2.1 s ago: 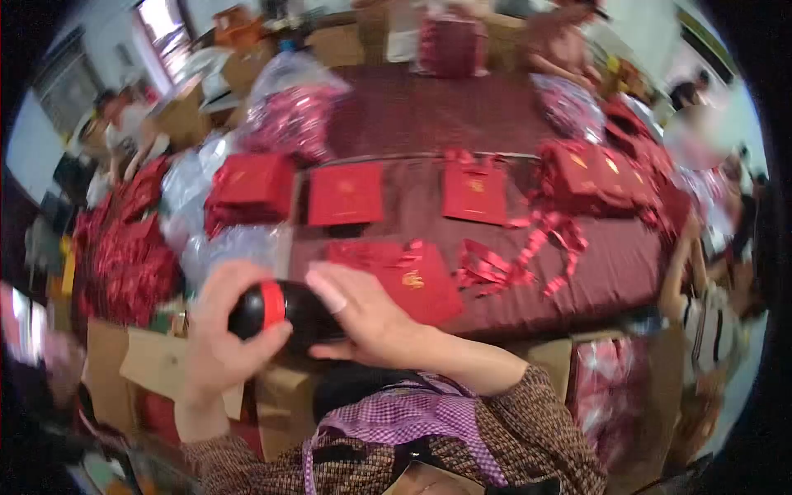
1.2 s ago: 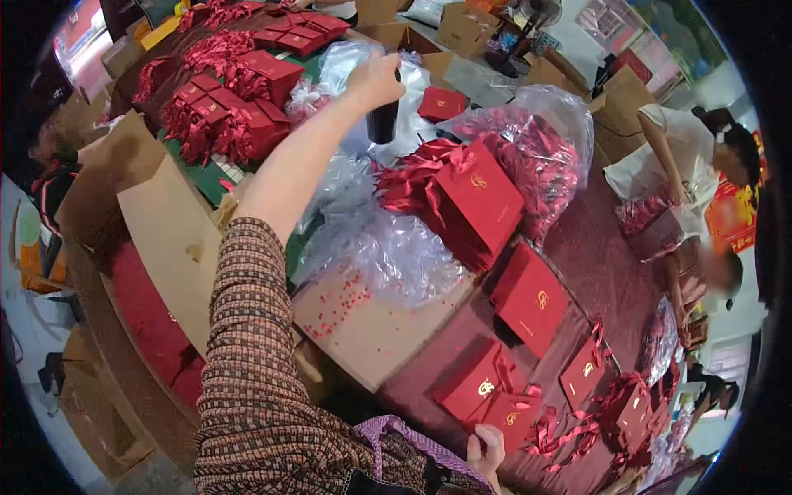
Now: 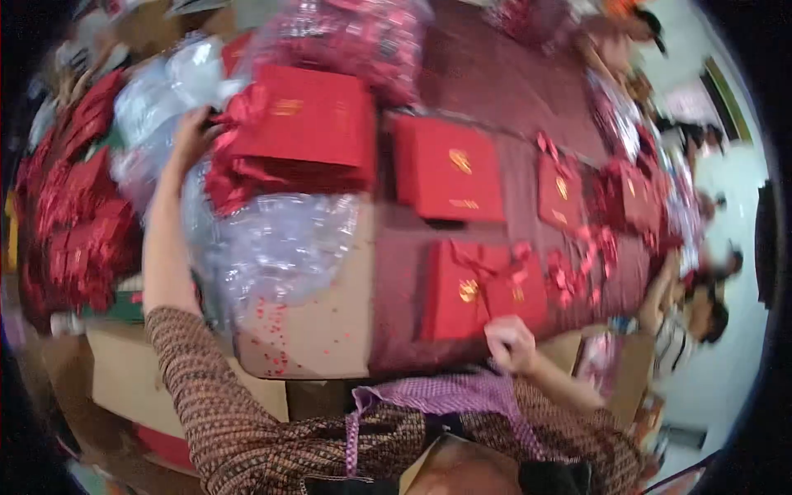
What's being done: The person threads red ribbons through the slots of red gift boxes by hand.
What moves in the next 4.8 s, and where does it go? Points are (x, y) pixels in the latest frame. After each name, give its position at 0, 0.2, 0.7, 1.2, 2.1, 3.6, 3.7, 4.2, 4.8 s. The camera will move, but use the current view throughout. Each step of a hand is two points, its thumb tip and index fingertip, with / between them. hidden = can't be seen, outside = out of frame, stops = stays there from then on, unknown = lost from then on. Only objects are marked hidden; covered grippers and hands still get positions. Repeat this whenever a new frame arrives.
red gift bag with gold logo: (517, 291) (517, 291) (517, 291) (521, 299) (555, 302) (493, 297) (494, 298) (507, 299) (513, 303)
red satin ribbon: hidden hidden hidden hidden hidden (551, 273) (553, 276) (577, 321) (588, 307)
left hand: (218, 123)/(213, 108) (200, 129)/(198, 107) (207, 129)/(198, 109) (516, 285)/(513, 269) (532, 309)/(535, 283) (500, 296)/(494, 278) (501, 297)/(495, 278) (515, 299)/(512, 278) (526, 306)/(524, 288)
right hand: (491, 340)/(490, 332) (491, 341)/(492, 333) (497, 350)/(501, 345) (509, 360)/(516, 361) (583, 340)/(596, 331) (566, 256)/(569, 259) (567, 253)/(570, 254) (591, 264)/(595, 258) (548, 301)/(557, 296)

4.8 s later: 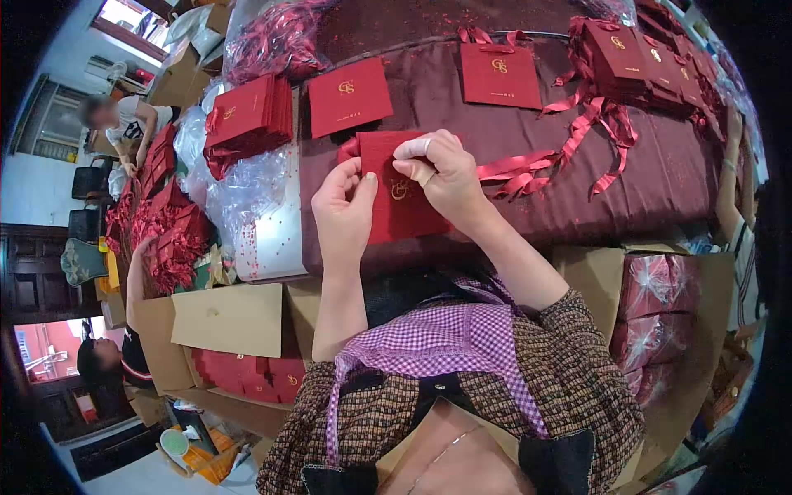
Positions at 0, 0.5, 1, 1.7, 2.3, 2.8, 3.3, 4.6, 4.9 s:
red gift bag with gold logo: (406, 186) (411, 187) (414, 189) (416, 183) (419, 191) (423, 195) (425, 198) (432, 196) (434, 207)
red satin ribbon: (497, 168) (499, 170) (499, 170) (500, 171) (507, 177) (506, 178) (505, 178) (518, 173) (485, 204)
left hand: (369, 175)/(365, 159) (377, 177)/(371, 163) (379, 178)/(371, 162) (387, 175)/(380, 160) (382, 174)/(379, 157) (388, 179)/(385, 161) (392, 184)/(388, 166) (389, 173)/(388, 169) (392, 166)/(396, 167)
right hand: (401, 165)/(404, 156) (403, 169)/(408, 157) (408, 166)/(408, 154) (404, 162)/(410, 155) (415, 165)/(418, 156) (411, 172)/(416, 165) (415, 172)/(419, 168) (419, 165)/(413, 141) (413, 160)/(403, 156)

